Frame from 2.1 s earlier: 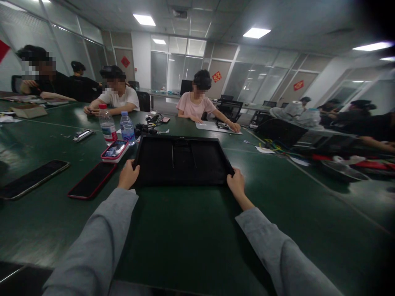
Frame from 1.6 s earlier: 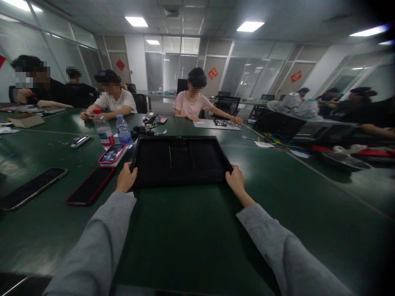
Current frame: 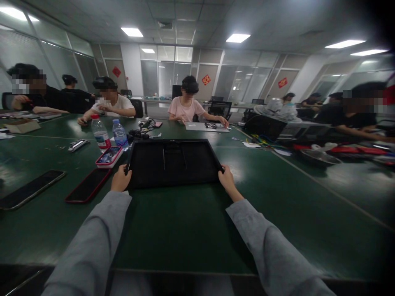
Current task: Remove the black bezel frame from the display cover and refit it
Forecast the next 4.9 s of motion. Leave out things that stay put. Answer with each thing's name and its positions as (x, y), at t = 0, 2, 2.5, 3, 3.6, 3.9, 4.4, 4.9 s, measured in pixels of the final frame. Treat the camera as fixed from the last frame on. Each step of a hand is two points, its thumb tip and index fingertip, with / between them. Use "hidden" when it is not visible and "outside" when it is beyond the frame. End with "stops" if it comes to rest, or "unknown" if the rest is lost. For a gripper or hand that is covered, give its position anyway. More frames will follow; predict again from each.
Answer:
black rectangular bezel frame: (173, 163) hidden (287, 167) (286, 146) (203, 141) (184, 152) (180, 149) (180, 148)
black plastic display back cover: (173, 163) hidden (286, 168) (277, 167) stops
left hand: (130, 170)/(127, 165) (132, 170)/(130, 165) (134, 171)/(132, 166) (135, 172)/(133, 166) (134, 165)/(128, 159) (136, 163)/(136, 168) stops

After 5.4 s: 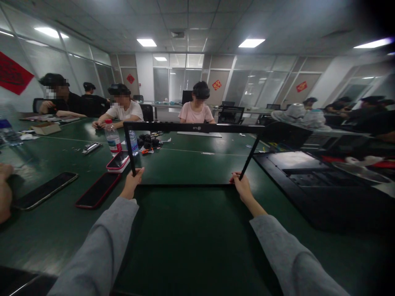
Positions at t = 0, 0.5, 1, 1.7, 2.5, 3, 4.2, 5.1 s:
black rectangular bezel frame: (191, 155) (188, 155) (185, 169) (185, 172) (185, 172) (186, 169) (187, 159) (185, 170)
left hand: (145, 168)/(142, 171) (143, 169)/(140, 169) (141, 175)/(140, 174) (142, 177)/(140, 175) (142, 176)/(140, 174) (142, 175)/(139, 172) (142, 173)/(140, 168) (150, 178)/(149, 172)
right hand: (232, 172)/(234, 174) (231, 174)/(234, 170) (231, 178)/(230, 172) stops

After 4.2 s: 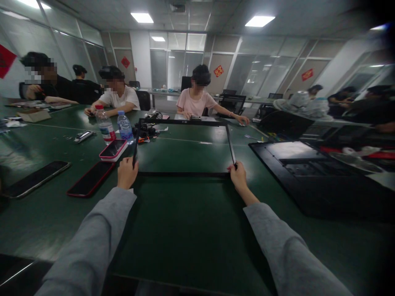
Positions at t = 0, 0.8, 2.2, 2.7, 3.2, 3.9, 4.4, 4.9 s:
black rectangular bezel frame: (184, 148) (182, 159) (187, 150) (183, 134) (180, 136) (183, 156) stops
black plastic display back cover: (305, 173) (305, 173) hidden (243, 162) (181, 156) stops
left hand: (137, 162)/(135, 158) (146, 167)/(144, 162) (153, 172)/(151, 169) (147, 164)/(145, 162) (146, 165)/(143, 162) (153, 174)/(151, 169) (149, 174)/(147, 170) (139, 164)/(132, 156)

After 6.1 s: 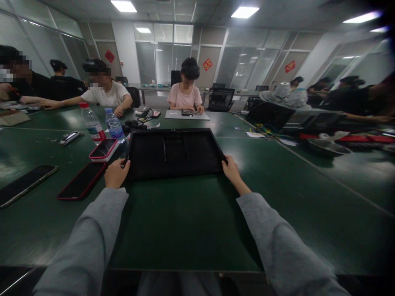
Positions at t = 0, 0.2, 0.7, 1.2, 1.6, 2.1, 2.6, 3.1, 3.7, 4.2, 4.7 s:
left hand: (130, 161)/(126, 160) (130, 161)/(126, 160) (129, 160)/(125, 156) (170, 167)/(171, 161) (170, 166)/(172, 161) (171, 166)/(171, 159) (175, 171)/(173, 160) (177, 175)/(173, 161) (177, 175)/(173, 162) (176, 173)/(173, 163) (176, 172)/(172, 161)
right hand: (222, 160)/(222, 155) (222, 160)/(222, 155) (224, 160)/(224, 154) (179, 166)/(174, 160) (176, 168)/(172, 163) (176, 166)/(171, 162) stops

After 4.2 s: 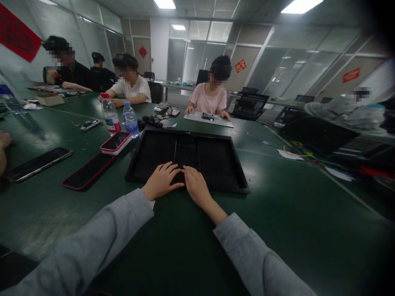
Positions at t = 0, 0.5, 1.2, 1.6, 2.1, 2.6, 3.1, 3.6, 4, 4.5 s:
left hand: (183, 185)/(181, 171) (183, 184)/(181, 170) (183, 184)/(179, 169) (181, 179)/(179, 165) (173, 170)/(175, 165) (166, 166)/(170, 161) stops
right hand: (187, 176)/(180, 171) (187, 175)/(181, 170) (192, 172)/(191, 166) (189, 169)/(188, 164) (190, 169)/(188, 163) (191, 170)/(187, 161) (191, 170)/(188, 163) (203, 164)/(206, 157) (202, 166)/(202, 158) (202, 170)/(201, 162)

